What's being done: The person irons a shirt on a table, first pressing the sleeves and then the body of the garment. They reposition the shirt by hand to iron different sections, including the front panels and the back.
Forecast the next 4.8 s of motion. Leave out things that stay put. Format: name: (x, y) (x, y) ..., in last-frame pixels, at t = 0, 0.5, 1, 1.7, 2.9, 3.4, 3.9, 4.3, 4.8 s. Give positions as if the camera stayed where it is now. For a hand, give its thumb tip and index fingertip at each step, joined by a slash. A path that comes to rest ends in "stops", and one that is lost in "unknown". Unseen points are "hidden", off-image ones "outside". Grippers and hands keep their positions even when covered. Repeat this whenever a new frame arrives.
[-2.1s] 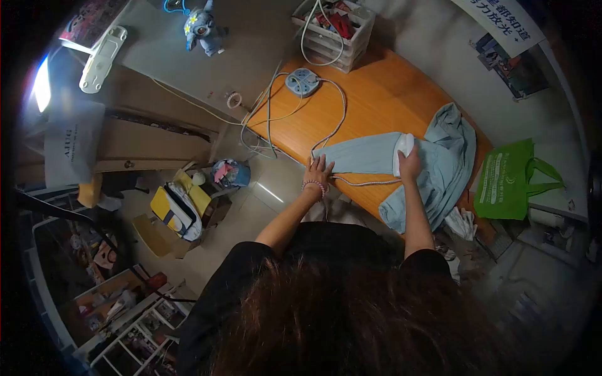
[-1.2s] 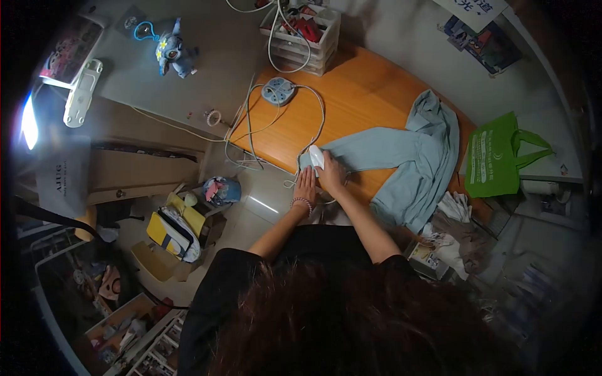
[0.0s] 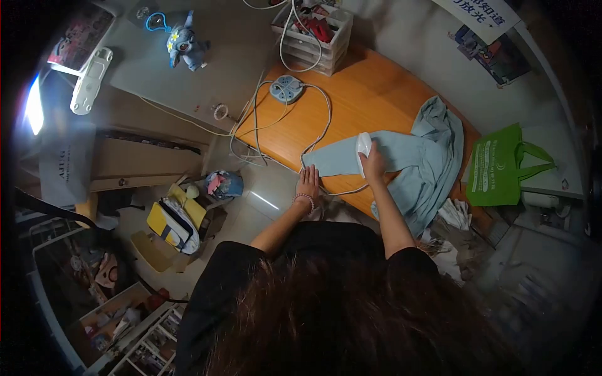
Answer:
white electric iron: (364, 151) (374, 150) (386, 149) (391, 149) (340, 153) (341, 154) (359, 163) (385, 176) (381, 182)
light blue shirt: (422, 163) (423, 162) (427, 162) (430, 166) (424, 164) (432, 179) stops
left hand: (320, 194)/(314, 169) (322, 194)/(315, 169) (328, 196)/(315, 169) (322, 189)/(317, 168) (338, 197)/(328, 168) (330, 181)/(325, 164) (356, 170)/(354, 149) (384, 191)/(387, 165) (375, 193)/(383, 170)
right hand: (359, 153)/(371, 145) (371, 151)/(382, 144) (382, 150)/(395, 143) (387, 149)/(400, 142) (336, 160)/(347, 152) (338, 161)/(348, 148) (370, 180)/(375, 153) (394, 201)/(404, 164) (397, 206)/(396, 168)

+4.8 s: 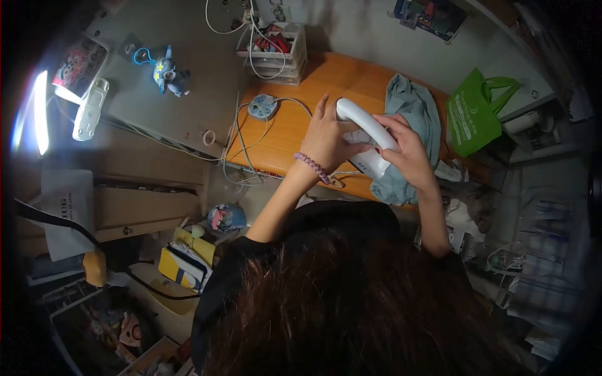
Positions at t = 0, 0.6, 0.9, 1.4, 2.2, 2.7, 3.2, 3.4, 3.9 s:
white electric iron: (364, 137) (360, 139) (358, 139) (374, 128) (488, 93) (471, 90) (505, 126) (513, 134) (500, 170)
left hand: (363, 150)/(363, 128) (353, 152)/(356, 132) (353, 153)/(353, 131) (318, 115)/(319, 105) (310, 163)/(309, 153) (342, 154)/(329, 134) (321, 119)/(314, 122) (317, 109)/(315, 109) (332, 79)/(335, 75)
right hand: (385, 153)/(372, 119) (382, 158)/(365, 123) (382, 158)/(363, 123) (394, 144)/(393, 110) (514, 128)/(507, 117) (496, 109)/(485, 94) (517, 146)/(512, 129) (521, 152)/(516, 131) (517, 179)/(512, 157)

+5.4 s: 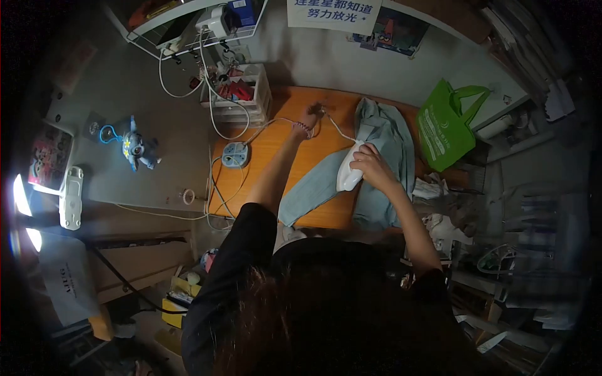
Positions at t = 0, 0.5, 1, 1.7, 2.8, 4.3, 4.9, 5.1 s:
white electric iron: (354, 166) (324, 179) (316, 178) (289, 199) (288, 196) (305, 184) (313, 178) (319, 177)
light blue shirt: (384, 153) (384, 153) (384, 153) (356, 166) (355, 167) (363, 163) stops
left hand: (323, 113)/(329, 102) (319, 183)/(317, 182) (331, 195)/(324, 194) (290, 227)/(282, 213) (292, 229)/(284, 211) (297, 228)/(286, 211) (307, 232)/(299, 209) (305, 232)/(299, 210)
right hand: (360, 169)/(356, 169) (327, 180)/(324, 179) (321, 171)/(322, 158) (287, 196)/(293, 189) (287, 202)/(293, 188) (302, 189)/(310, 177) (311, 183)/(319, 171) (313, 173)/(322, 162)

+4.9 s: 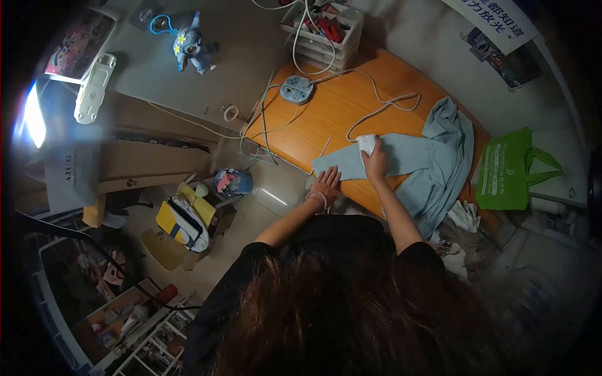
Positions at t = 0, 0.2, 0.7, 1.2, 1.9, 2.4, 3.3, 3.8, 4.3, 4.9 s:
white electric iron: (367, 149) (374, 151) (360, 158) (382, 152) (404, 149) (415, 146) (440, 144) (442, 139) (440, 155) (463, 157)
light blue shirt: (432, 164) (432, 164) (433, 166) (435, 165) (437, 164) (444, 164) (430, 181) (436, 185) (435, 190) (446, 182)
left hand: (336, 198)/(339, 172) (333, 197)/(338, 173) (340, 199)/(345, 175) (336, 201)/(341, 176) (336, 201)/(340, 176) (335, 203)/(341, 177) (319, 146)/(320, 141) (350, 145)/(354, 140) (350, 128)/(350, 126) (365, 99)/(360, 102)
right hand: (363, 153)/(376, 144) (370, 144)/(384, 138) (357, 163)/(370, 154) (378, 155)/(392, 147) (400, 146)/(414, 138) (412, 143)/(426, 135) (439, 137)/(451, 129) (441, 133)/(454, 126) (438, 150)/(452, 147) (444, 165)/(460, 154)

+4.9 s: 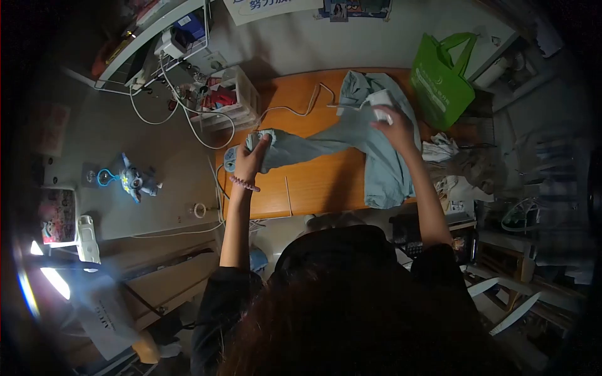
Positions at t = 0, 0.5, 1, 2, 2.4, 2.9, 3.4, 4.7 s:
white electric iron: (382, 108) (376, 111) (409, 118) (423, 119) (422, 134) (414, 156) (405, 148) (380, 161)
light blue shirt: (373, 141) (375, 140) (359, 142) (366, 149) (362, 153) (357, 151) (333, 155) (336, 154)
left hand: (265, 135)/(267, 139) (243, 133)/(247, 125) (154, 180)/(151, 171) (317, 164)/(318, 149) (302, 136)/(305, 131) (322, 159)/(312, 163) (275, 141)/(260, 143) (310, 168)/(307, 147)
right hand: (372, 127)/(377, 108) (363, 127)/(368, 120) (402, 115)/(401, 109) (421, 114)/(415, 104) (422, 128)/(416, 117) (415, 151)/(412, 141) (406, 144)/(404, 134) (379, 158)/(379, 145)

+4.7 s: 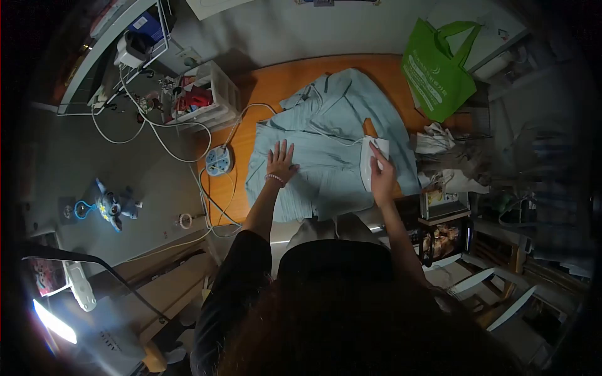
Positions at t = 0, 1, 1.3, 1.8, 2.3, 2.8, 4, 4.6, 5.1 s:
white electric iron: (374, 162) (398, 151) (402, 147) (386, 156) (299, 154) (321, 108) (300, 153) (316, 149) (332, 147)
left hand: (298, 166)/(293, 144) (371, 190)/(371, 180) (393, 190)/(391, 184) (305, 174)/(300, 155) (288, 176)/(282, 157) (287, 177)/(282, 157) (290, 142)/(290, 135) (297, 181)/(296, 162) (307, 173)/(308, 156)
right hand: (373, 157)/(373, 144) (398, 149)/(399, 132) (402, 145)/(402, 128) (384, 155)/(385, 135) (299, 160)/(295, 140) (317, 110)/(334, 93) (301, 157)/(307, 136) (314, 156)/(322, 135) (330, 151)/(340, 131)

